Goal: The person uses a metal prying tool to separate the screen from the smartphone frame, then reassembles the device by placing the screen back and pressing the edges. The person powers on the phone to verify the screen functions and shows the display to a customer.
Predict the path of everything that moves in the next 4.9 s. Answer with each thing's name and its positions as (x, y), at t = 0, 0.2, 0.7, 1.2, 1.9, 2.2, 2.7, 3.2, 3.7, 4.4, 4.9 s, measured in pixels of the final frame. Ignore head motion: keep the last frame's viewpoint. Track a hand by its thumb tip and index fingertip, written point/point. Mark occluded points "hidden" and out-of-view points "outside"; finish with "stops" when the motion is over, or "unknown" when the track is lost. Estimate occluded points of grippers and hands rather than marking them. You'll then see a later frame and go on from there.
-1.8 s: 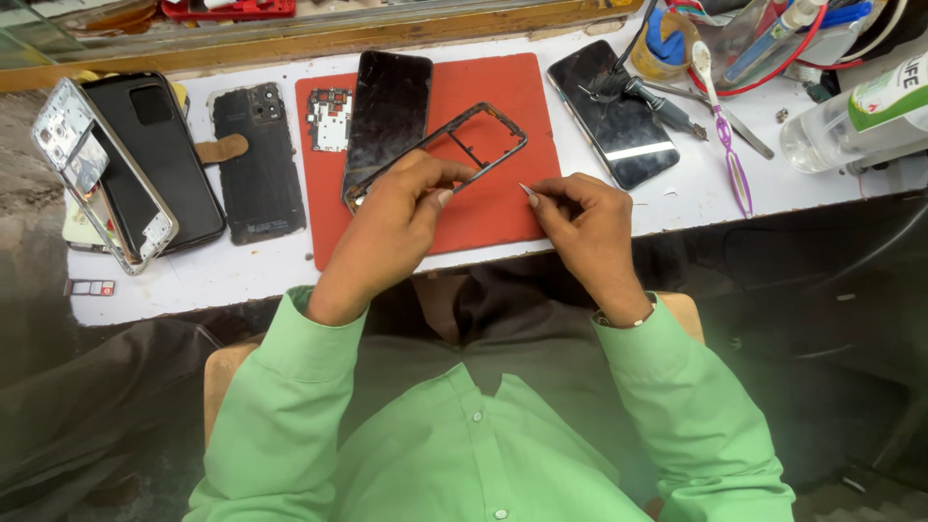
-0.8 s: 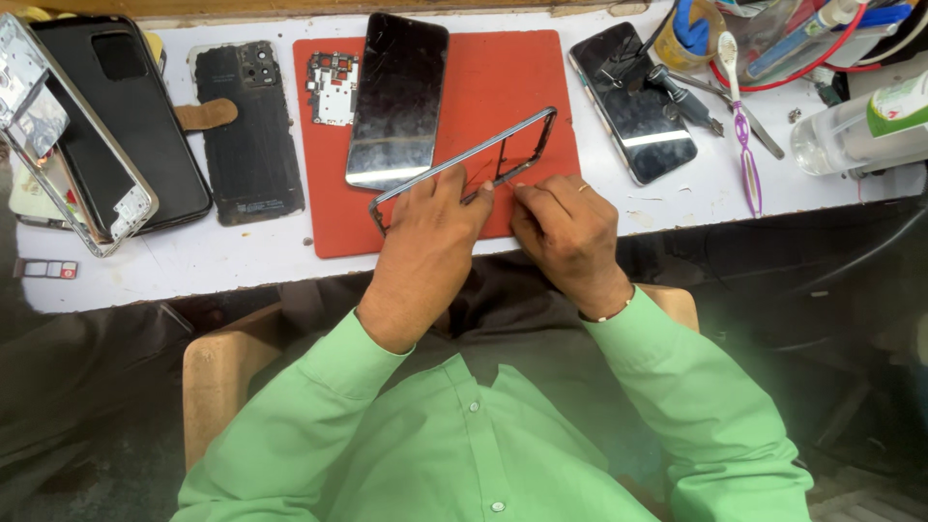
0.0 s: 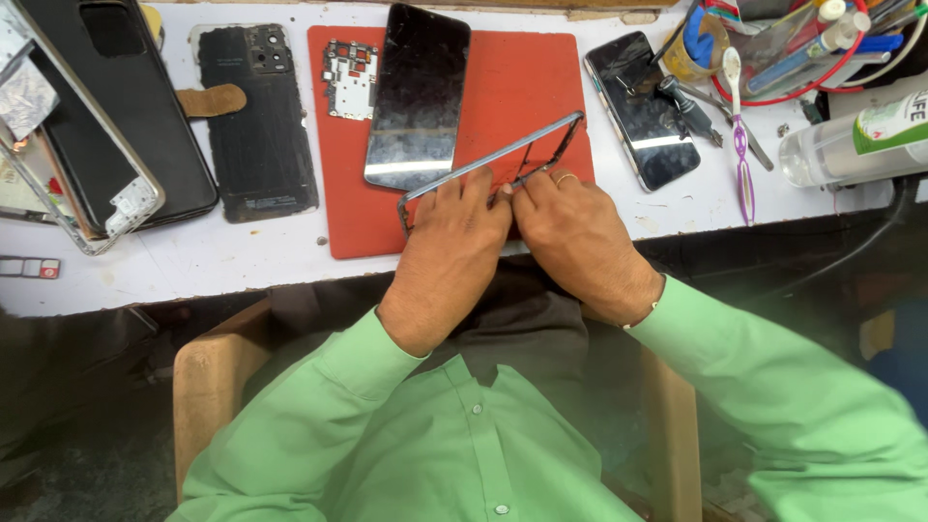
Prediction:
silver smartphone mid-frame: (490, 177) (484, 180) (493, 183) (505, 181) (503, 176) (508, 183) (528, 187) (525, 181) (527, 178) stops
left hand: (489, 219)/(495, 189) (477, 220)/(478, 194) (487, 232)/(501, 195) (499, 231)/(515, 191) (503, 217)/(505, 193) (507, 227)/(508, 205) (522, 232)/(536, 196) (519, 226)/(530, 190) (520, 224)/(531, 189) (526, 223)/(535, 186) (527, 224)/(541, 184)
right hand: (529, 210)/(530, 203) (525, 216)/(525, 210) (560, 207)/(565, 194) (554, 214)/(553, 198) (543, 214)/(541, 206) (544, 211)/(553, 213) (582, 194)/(590, 192) (559, 193)/(569, 194) (567, 187)/(572, 186) stops

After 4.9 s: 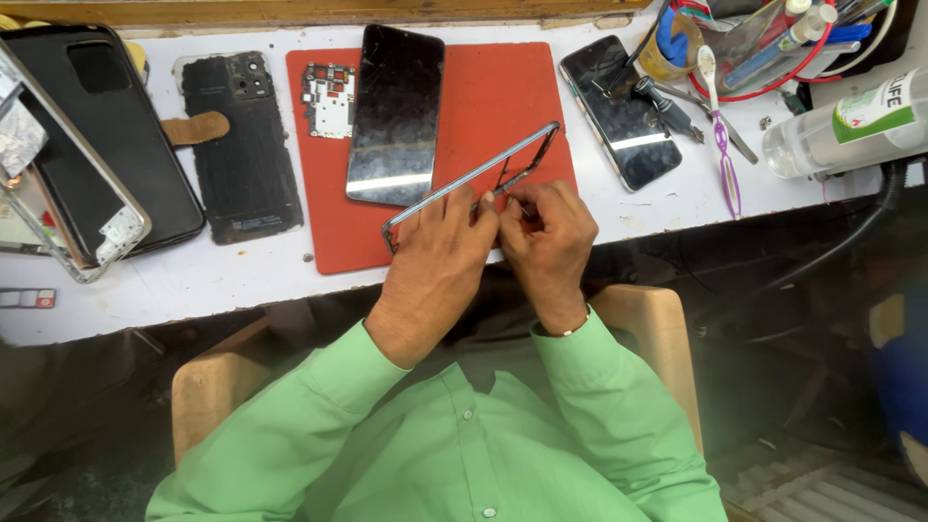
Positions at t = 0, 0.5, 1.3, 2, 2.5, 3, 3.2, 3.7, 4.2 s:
silver smartphone mid-frame: (470, 187) (472, 187) (470, 190) (482, 203) (467, 194) (460, 188) (463, 193) stops
small thin metal prying tool: hidden hidden (579, 179) (539, 217) hidden hidden hidden hidden hidden
left hand: (471, 235)/(482, 196) (478, 231)/(485, 197) (467, 241)/(495, 200) (471, 250)/(504, 206) (466, 246)/(481, 201) (456, 241)/(462, 209) (454, 246)/(465, 205) (460, 249)/(478, 204) (463, 245)/(475, 205)
right hand: (514, 196)/(518, 195) (518, 191)/(525, 190) (583, 193)/(582, 185) (549, 220)/(553, 216) (509, 221)/(515, 220) (512, 214)/(521, 209) (522, 206)/(525, 192) (516, 210)/(519, 209) (507, 220)/(513, 217)

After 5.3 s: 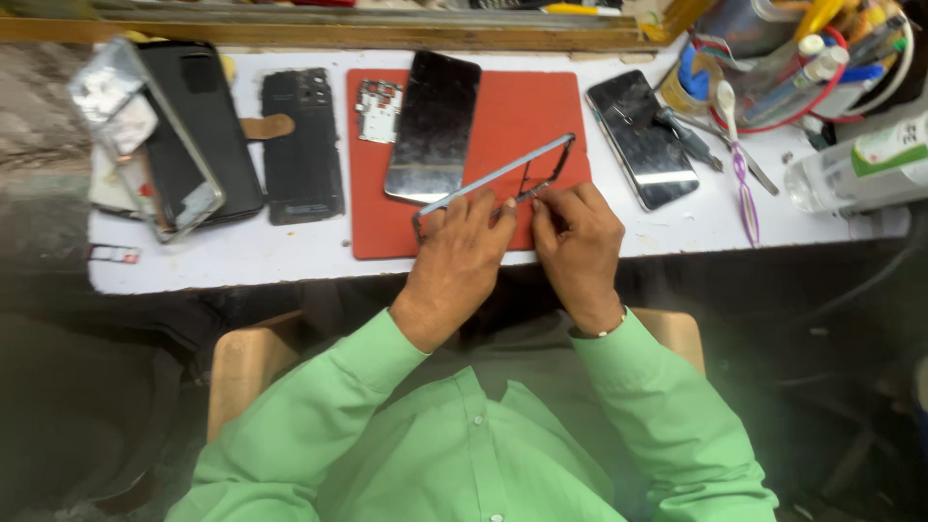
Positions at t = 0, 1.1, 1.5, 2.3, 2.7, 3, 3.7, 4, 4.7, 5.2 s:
silver smartphone mid-frame: (494, 187) (547, 169) (539, 159) (544, 154) (543, 163) (539, 165) (497, 181) stops
left hand: (486, 241)/(503, 202) (542, 234)/(534, 208) (539, 227)/(533, 208) (540, 226)/(533, 205) (534, 232)/(531, 206) (532, 233)/(530, 203) (506, 236)/(512, 190) stops
right hand: (540, 201)/(543, 193) (558, 189)/(559, 184) (536, 162)/(544, 160) (539, 163)/(545, 156) (553, 188)/(560, 181) (554, 191)/(559, 183) (540, 190)/(547, 194) (537, 195)/(545, 201) (538, 193)/(544, 196) (544, 189)/(546, 184)

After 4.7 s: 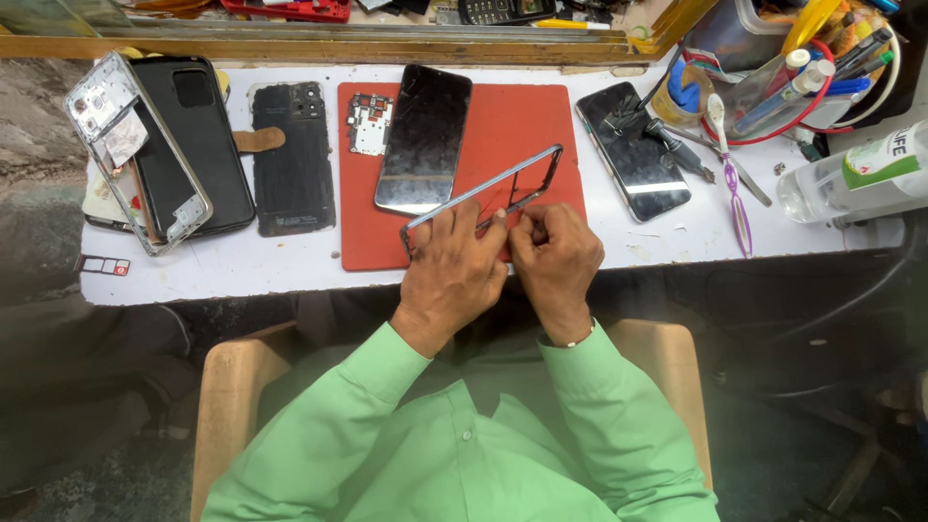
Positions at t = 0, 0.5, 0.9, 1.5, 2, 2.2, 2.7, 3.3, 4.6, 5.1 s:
left hand: (491, 259)/(496, 214) (491, 258)/(494, 216) (491, 259)/(492, 215) (488, 258)/(491, 217) (487, 258)/(491, 215) (489, 258)/(491, 216) (490, 261)/(492, 218) (489, 262)/(490, 218) (474, 267)/(479, 233) (478, 262)/(480, 230)
right hand: (526, 215)/(531, 218) (531, 211)/(532, 206) (526, 212)/(529, 206) (530, 210)/(532, 203) (529, 213)/(531, 206) (522, 215)/(524, 208) (521, 217)/(523, 210) (520, 213)/(524, 208) (515, 229)/(518, 232) (495, 237)/(499, 235)

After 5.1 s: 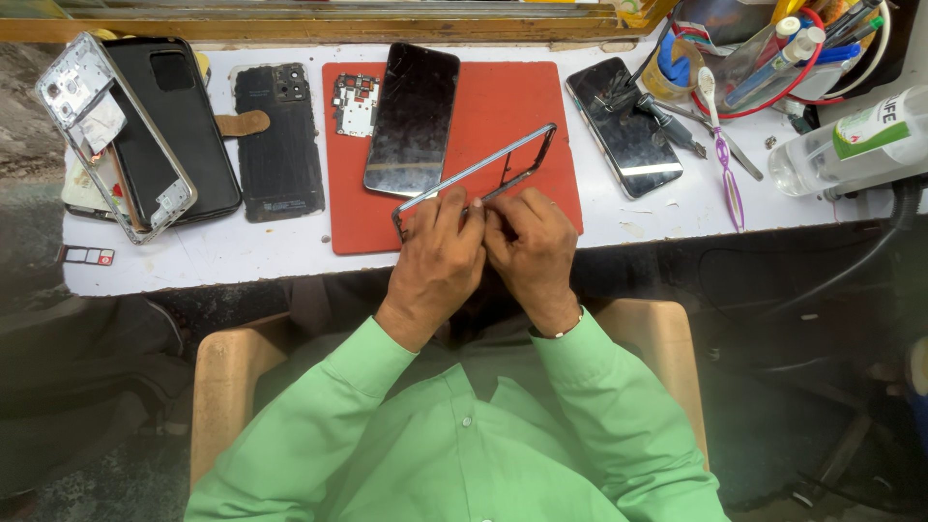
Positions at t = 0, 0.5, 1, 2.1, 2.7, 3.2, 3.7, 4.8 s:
left hand: (474, 235)/(474, 201) (469, 240)/(469, 207) (478, 224)/(474, 201) (474, 223)/(468, 213) (470, 225)/(468, 213) (474, 223)/(467, 219) (472, 226)/(468, 213) (470, 229)/(469, 212)
right hand: (490, 207)/(494, 206) (503, 204)/(503, 196) (496, 204)/(497, 201) (494, 201)/(496, 198) (496, 199)/(498, 194) (501, 198)/(502, 193) (506, 196)/(509, 188) (519, 190)/(524, 187)

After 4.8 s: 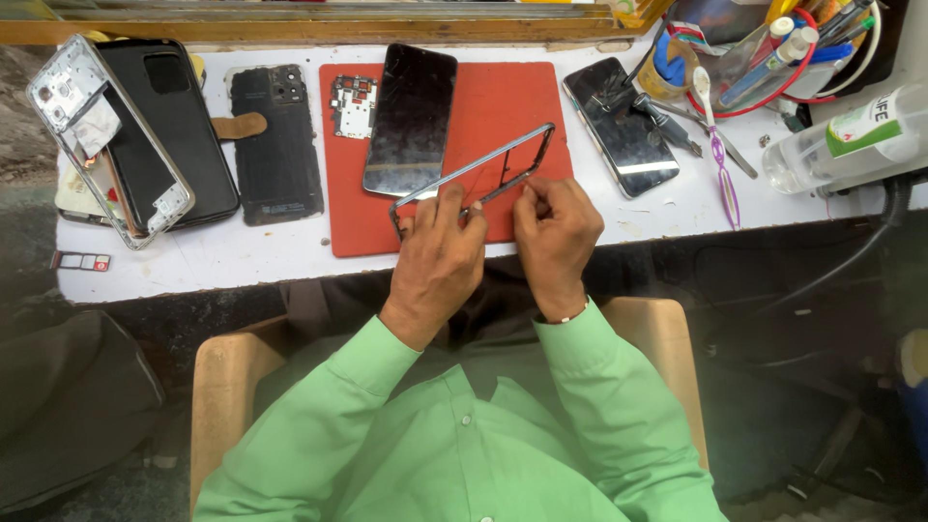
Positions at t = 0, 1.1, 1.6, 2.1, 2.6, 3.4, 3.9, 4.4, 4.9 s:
small thin metal prying tool: (525, 178) (523, 192) (518, 187) (502, 181) (493, 188) (502, 185) (513, 177) stops
left hand: (475, 230)/(473, 212) (475, 238)/(492, 195) (482, 234)/(485, 198) (480, 227)/(479, 197) (481, 224)/(477, 198) (477, 229)/(478, 198) (477, 232)/(487, 180) stops
right hand: (524, 190)/(528, 186) (531, 196)/(531, 187) (525, 191)/(527, 183) (507, 188)/(509, 177) (499, 196)/(501, 186) (507, 191)/(509, 180) (519, 184)/(522, 176) stops

